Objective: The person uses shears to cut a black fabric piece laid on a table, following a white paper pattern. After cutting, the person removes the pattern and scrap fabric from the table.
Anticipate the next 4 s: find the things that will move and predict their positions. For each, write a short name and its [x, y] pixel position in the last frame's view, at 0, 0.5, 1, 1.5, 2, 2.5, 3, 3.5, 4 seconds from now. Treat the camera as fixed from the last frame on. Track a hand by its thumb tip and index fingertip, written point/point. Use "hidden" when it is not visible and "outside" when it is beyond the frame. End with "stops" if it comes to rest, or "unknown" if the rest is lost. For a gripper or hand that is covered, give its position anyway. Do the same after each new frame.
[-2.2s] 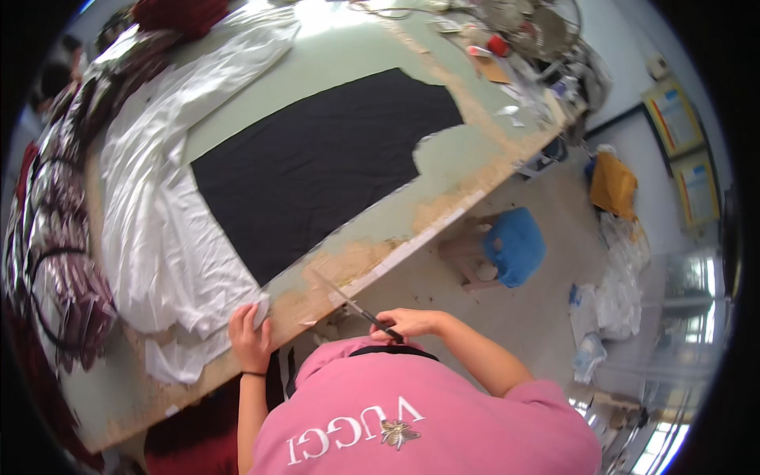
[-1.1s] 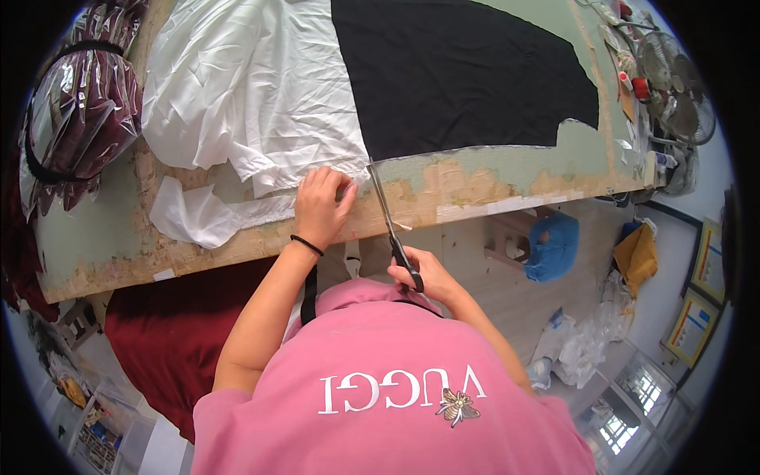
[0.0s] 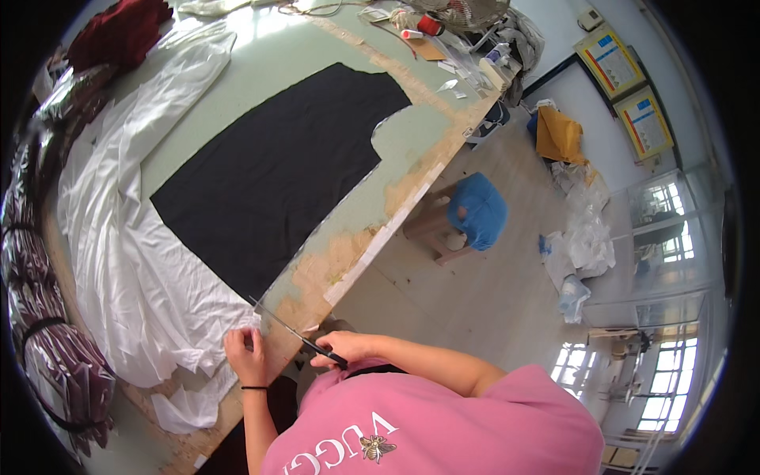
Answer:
black-handled shears: [302, 338] [301, 336] [308, 332] [303, 329] [298, 326] [291, 322] [280, 317] [270, 311] [263, 305]
white fabric: [131, 249] [123, 247] [148, 296] [159, 309] stops
right hand: [311, 365]/[328, 363] [316, 361]/[327, 360] [324, 356]/[330, 355] [319, 355]/[329, 351] [314, 353]/[326, 350] [307, 347]/[319, 346] [298, 342]/[310, 343] [286, 336]/[302, 337] [277, 329]/[293, 331]

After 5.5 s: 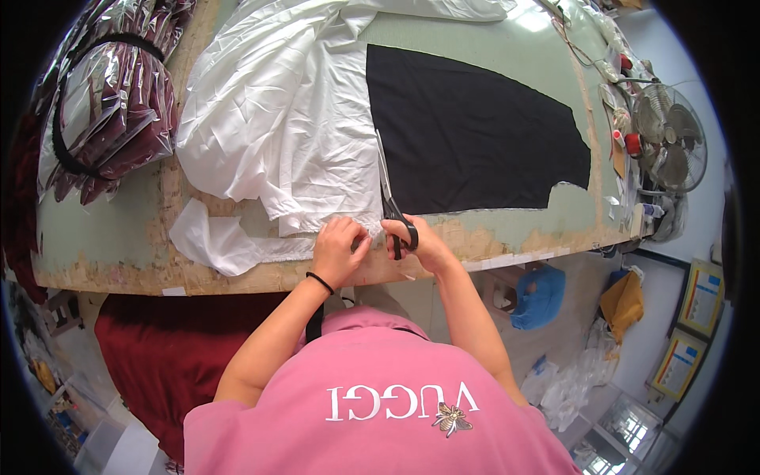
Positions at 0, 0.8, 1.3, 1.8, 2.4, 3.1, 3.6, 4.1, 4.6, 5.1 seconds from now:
black-handled shears: [386, 188] [384, 172] [382, 161] [380, 150] [378, 133] [373, 116] [371, 103] [373, 94] [373, 85] [373, 80]
white fabric: [285, 125] [284, 125] [286, 122] [284, 118] [285, 116] [283, 111] [284, 108] [285, 104] [286, 101] [284, 94]
right hand: [382, 222]/[389, 235] [382, 202]/[390, 215] [380, 190]/[389, 206] [376, 176]/[385, 192] [370, 157]/[377, 173] [363, 140]/[369, 155] [360, 128]/[365, 143] [360, 117]/[365, 133] [357, 108]/[363, 123] [355, 99]/[361, 114]

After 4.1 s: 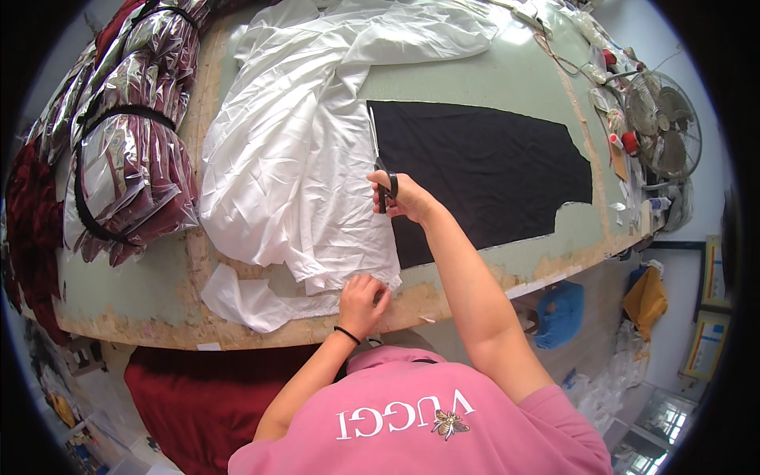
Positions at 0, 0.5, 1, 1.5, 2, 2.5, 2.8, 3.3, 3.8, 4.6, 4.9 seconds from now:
black-handled shears: [376, 157] [375, 147] [375, 141] [376, 135] [490, 267] [582, 257] [603, 213] [601, 207] [612, 208] stops
white fabric: [297, 170] [297, 166] [295, 160] [297, 152] [278, 112] [340, 55] stops
black fabric piece: [475, 176] [475, 176] [475, 176] [475, 176] [475, 176] [475, 176] [475, 176] [486, 176] [480, 179] [490, 189] [495, 196]
right hand: [367, 176]/[374, 190] [363, 167]/[371, 180] [361, 158]/[369, 171] [355, 157]/[363, 169] [464, 283]/[465, 293] [562, 264]/[563, 276] [586, 226]/[594, 230] [590, 225]/[596, 227] [581, 193]/[584, 179] [560, 219]/[567, 200] [558, 241]/[567, 222]

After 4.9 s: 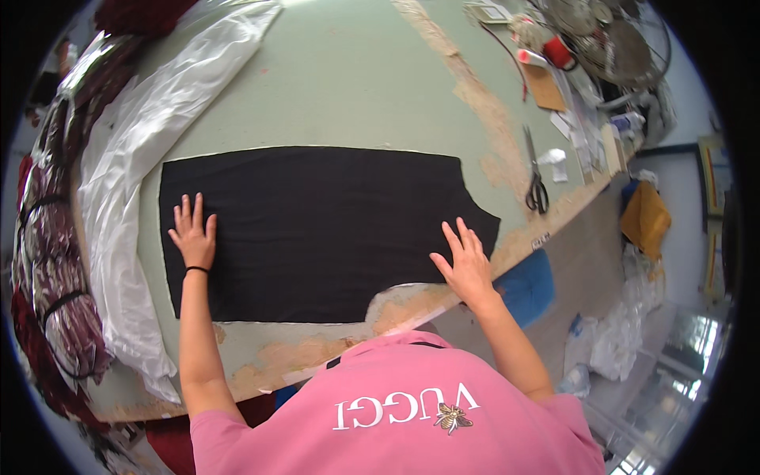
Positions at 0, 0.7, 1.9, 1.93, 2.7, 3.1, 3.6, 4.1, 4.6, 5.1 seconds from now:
black-handled shears: [534, 171] [534, 168] [484, 131] [481, 130] [476, 129] [472, 124] [473, 125] [472, 119] [471, 113] [434, 113]
black fabric piece: [323, 232] [346, 238] stops
left hand: [212, 217]/[197, 195] [304, 254]/[296, 227] [451, 197]/[451, 177] [451, 198]/[452, 177] unknown
right hand: [437, 255]/[449, 223] [524, 204]/[539, 197] [513, 124]/[507, 114] [510, 121]/[504, 112] [502, 114]/[493, 104] [497, 107]/[490, 99] [498, 106]/[492, 98] unknown

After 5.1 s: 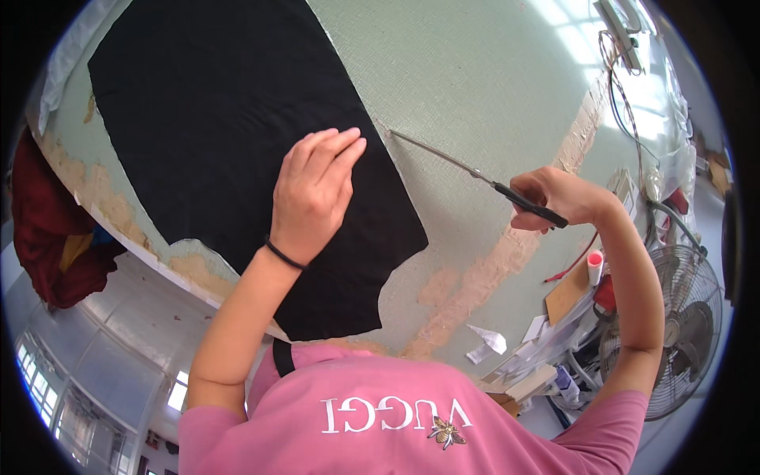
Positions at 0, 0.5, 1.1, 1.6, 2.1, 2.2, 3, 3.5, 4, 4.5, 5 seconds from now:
black-handled shears: [481, 177] [471, 162] [468, 161] [471, 151] [474, 143] [473, 141] [511, 262] [286, 253] [434, 145] [440, 90] [430, 83]
left hand: [344, 173]/[361, 144] [340, 170]/[361, 142] [340, 168]/[364, 143] [342, 171]/[364, 143] [342, 171]/[365, 143] [342, 172]/[364, 144] [388, 203]/[404, 173] [286, 262]/[308, 275] [267, 74]/[284, 54] [297, 69]/[310, 50] [292, 71]/[310, 51]
right hand: [514, 225]/[531, 215] [506, 205]/[525, 195] [512, 207]/[527, 190] [516, 194]/[531, 179] [518, 178]/[533, 164] [518, 177]/[533, 163] [481, 329]/[494, 313] [283, 364]/[311, 315] [447, 227]/[478, 206] [478, 137]/[504, 128] [478, 125]/[503, 98]

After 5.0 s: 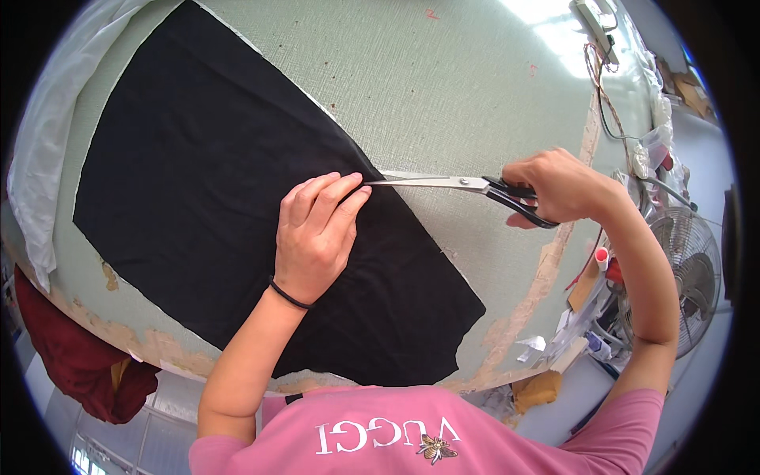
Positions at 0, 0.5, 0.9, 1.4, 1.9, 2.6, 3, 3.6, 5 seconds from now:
black-handled shears: [468, 184] [481, 209] [468, 177] [473, 168] [473, 164] [469, 152] [471, 153] [470, 117] [410, 82]
right hand: [515, 223]/[532, 194] [523, 245]/[542, 214] [514, 216]/[531, 187] [523, 202]/[536, 179] [523, 193]/[535, 171] [527, 167]/[535, 153] [531, 162]/[536, 151] [514, 176]/[532, 165] [475, 121]/[493, 107]

